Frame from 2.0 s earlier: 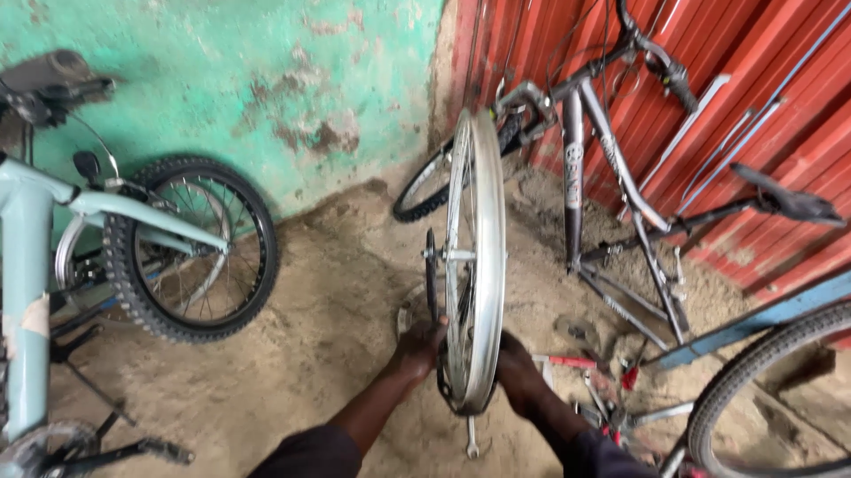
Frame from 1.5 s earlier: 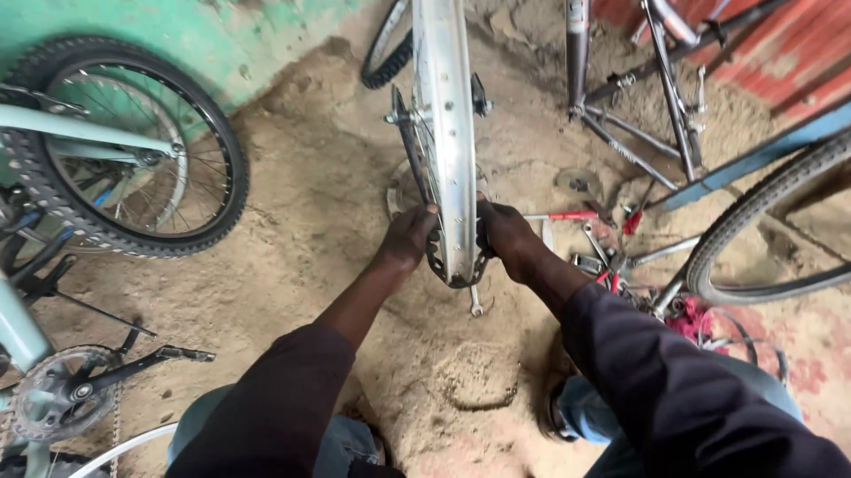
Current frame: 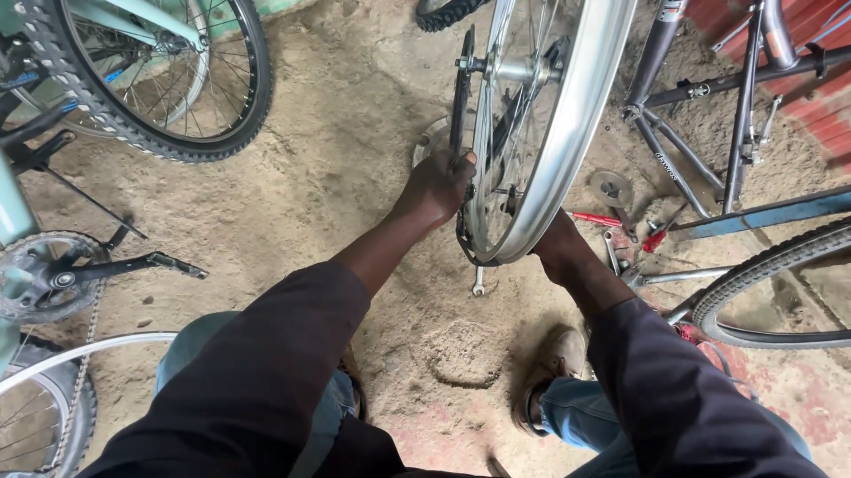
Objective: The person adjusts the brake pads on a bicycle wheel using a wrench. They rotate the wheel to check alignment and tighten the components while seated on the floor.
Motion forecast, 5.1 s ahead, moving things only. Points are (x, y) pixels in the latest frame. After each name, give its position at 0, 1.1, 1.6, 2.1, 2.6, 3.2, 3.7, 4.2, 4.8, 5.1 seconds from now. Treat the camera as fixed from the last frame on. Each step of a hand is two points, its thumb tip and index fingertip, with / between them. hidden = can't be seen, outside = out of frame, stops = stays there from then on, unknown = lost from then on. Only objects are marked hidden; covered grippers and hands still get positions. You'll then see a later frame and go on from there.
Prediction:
silver spoked bicycle wheel without tire: (545, 106) (544, 110) (544, 111) (543, 113) (545, 113) (543, 112) (543, 114) (544, 115) (497, 114) (484, 104)
left hand: (476, 156)/(469, 177) (481, 156)/(473, 179) (506, 163)/(486, 170) (487, 184)/(475, 189) (482, 175)/(483, 196) (503, 173)/(484, 193) (485, 192)/(480, 188) (489, 189)/(482, 197) (502, 206)/(502, 219) (505, 206)/(504, 219)
right hand: (499, 213)/(493, 224) (495, 216)/(490, 222) (494, 218)/(489, 221) (494, 220)/(489, 220) (495, 221)/(490, 219) (496, 222)/(491, 217) (494, 222)/(489, 215) (502, 222)/(496, 213) (508, 220)/(504, 207) (500, 226)/(494, 213)

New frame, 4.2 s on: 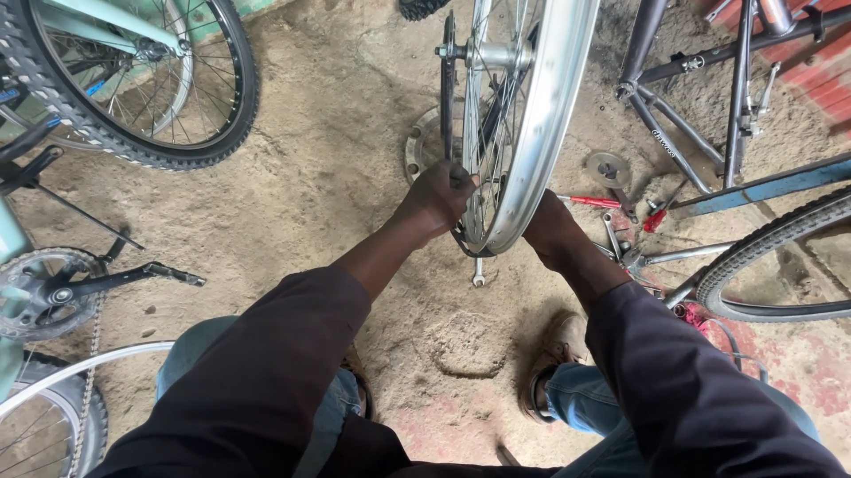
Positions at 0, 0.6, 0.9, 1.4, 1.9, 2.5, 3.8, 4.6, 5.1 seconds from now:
silver spoked bicycle wheel without tire: (525, 101) (477, 103) (463, 94) (461, 96) (458, 97) (463, 99) (471, 101) stops
left hand: (474, 180)/(468, 188) (487, 196)/(489, 209) (490, 196)/(491, 209) (485, 196)/(486, 207) (483, 198)/(483, 208) (481, 201)/(482, 209) stops

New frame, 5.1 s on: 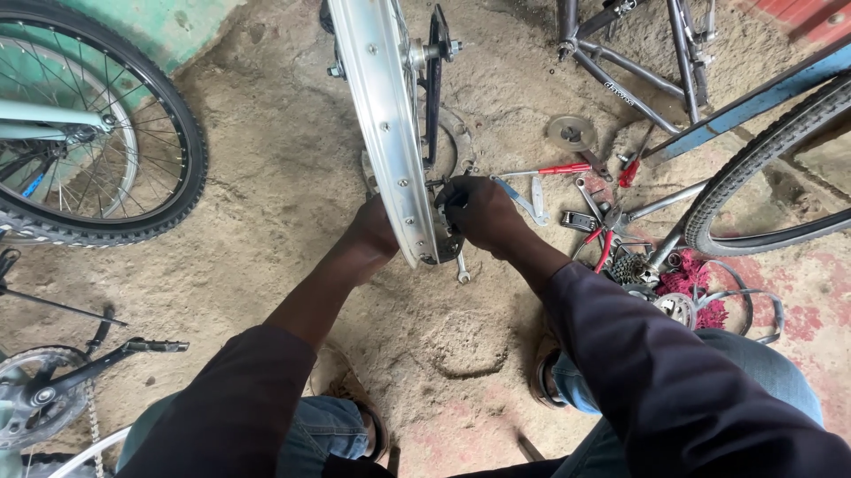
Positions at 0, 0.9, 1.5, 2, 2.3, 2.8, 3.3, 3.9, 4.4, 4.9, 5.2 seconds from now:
silver spoked bicycle wheel without tire: (386, 106) (388, 104) (384, 109) (395, 112) (399, 113) (400, 116) (421, 110) (423, 102) stops
right hand: (448, 213)/(440, 207) (440, 212)/(431, 204) (431, 219)/(426, 211) (434, 219)/(433, 210) (432, 224)/(436, 212) (428, 232)/(429, 212) (424, 245)/(424, 225) (430, 237)/(429, 218) (433, 232)/(433, 215) (437, 229)/(436, 212) (438, 226)/(438, 210)

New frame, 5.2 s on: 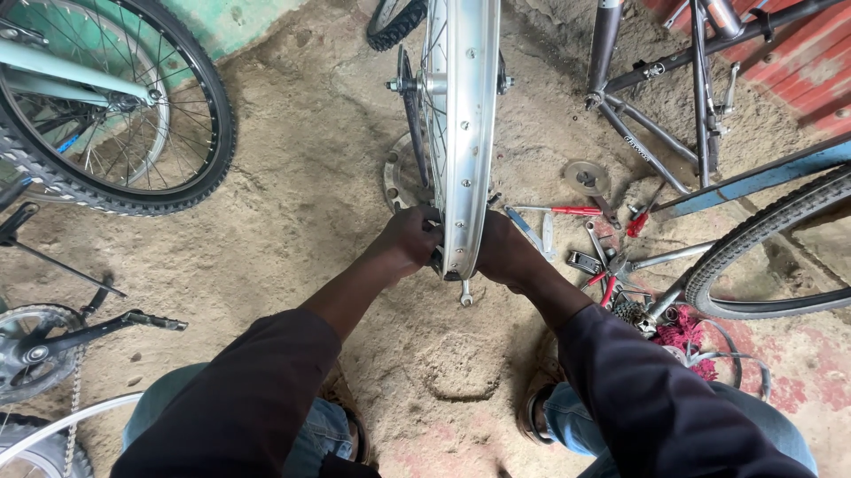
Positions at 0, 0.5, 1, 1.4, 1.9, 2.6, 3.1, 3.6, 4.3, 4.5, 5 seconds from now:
right hand: (460, 240)/(460, 225) (462, 237)/(461, 223) (463, 235)/(462, 221) (465, 232)/(464, 220) (468, 230)/(466, 218) (473, 227)/(470, 215) (475, 224)/(472, 214) (478, 223)/(474, 212) (482, 219)/(477, 209) stops

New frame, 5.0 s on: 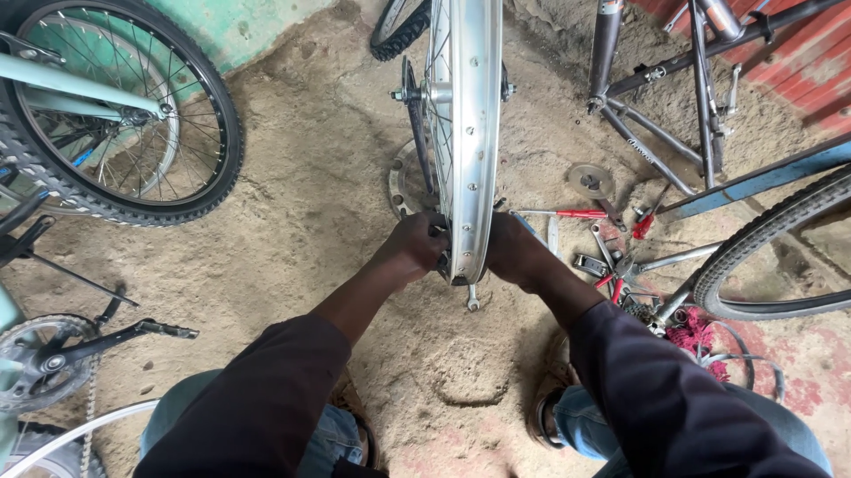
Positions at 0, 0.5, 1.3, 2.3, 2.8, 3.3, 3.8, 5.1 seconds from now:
silver spoked bicycle wheel without tire: (468, 127) (456, 132) (493, 124) (487, 125) (492, 122) (490, 124) (483, 130) (495, 126)
left hand: (447, 236)/(449, 229) (356, 137)/(398, 180) (401, 196)/(408, 196) (409, 198)/(414, 199) (428, 201)/(431, 202) (430, 190)/(436, 207) (440, 163)/(466, 187) (443, 179)/(441, 202)
right hand: (489, 216)/(484, 207) (495, 212)/(485, 202) (454, 246)/(451, 248) (461, 289)/(475, 277) (461, 296)/(477, 283) (461, 290)/(476, 278) (462, 287)/(473, 274) (467, 278)/(473, 265)

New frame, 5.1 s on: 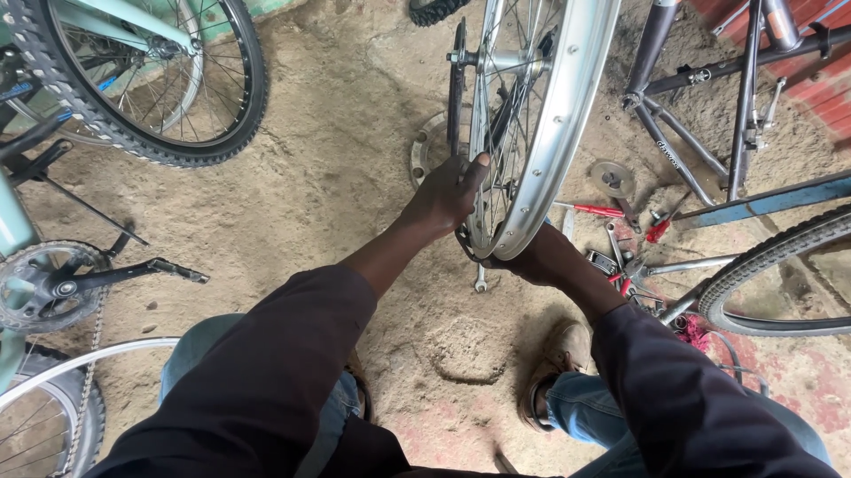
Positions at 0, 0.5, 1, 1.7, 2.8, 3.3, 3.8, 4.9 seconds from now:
silver spoked bicycle wheel without tire: (540, 106) (521, 115) (480, 104) (474, 97) (484, 103) (513, 113) (509, 109) (480, 104)
left hand: (481, 156)/(472, 180) (481, 180)/(474, 190) (497, 206)/(494, 207) (492, 204)/(488, 210) (489, 204)/(482, 217) (491, 205)/(483, 221) (504, 208)/(488, 209) (492, 211)/(480, 209)
right hand: (491, 259)/(497, 247) (512, 231)/(516, 226) (505, 214)/(501, 200) (498, 217)/(494, 205) (492, 219)/(495, 202) (490, 220)/(490, 209) (507, 207)/(508, 201) (492, 223)/(488, 212)

